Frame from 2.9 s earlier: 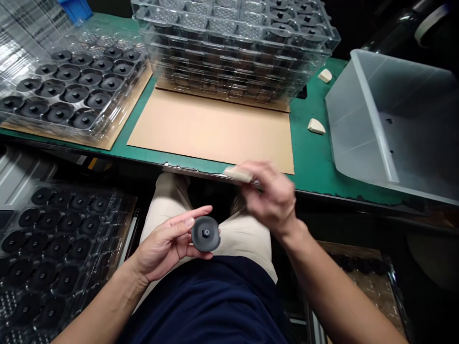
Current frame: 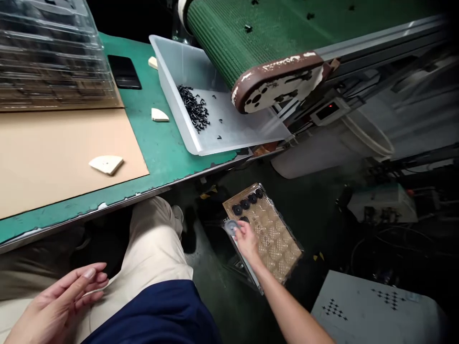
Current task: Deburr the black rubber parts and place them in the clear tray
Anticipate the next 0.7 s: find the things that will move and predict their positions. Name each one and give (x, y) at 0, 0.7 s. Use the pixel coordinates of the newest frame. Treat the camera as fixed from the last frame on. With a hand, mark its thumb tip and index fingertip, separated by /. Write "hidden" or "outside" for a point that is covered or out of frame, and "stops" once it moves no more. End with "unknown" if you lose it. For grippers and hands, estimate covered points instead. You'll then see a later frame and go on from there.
black rubber disc part: (232, 227) (251, 215)
left hand: (95, 268)/(101, 266) (111, 261)/(109, 260)
right hand: (233, 223)/(235, 223) (252, 213)/(254, 209)

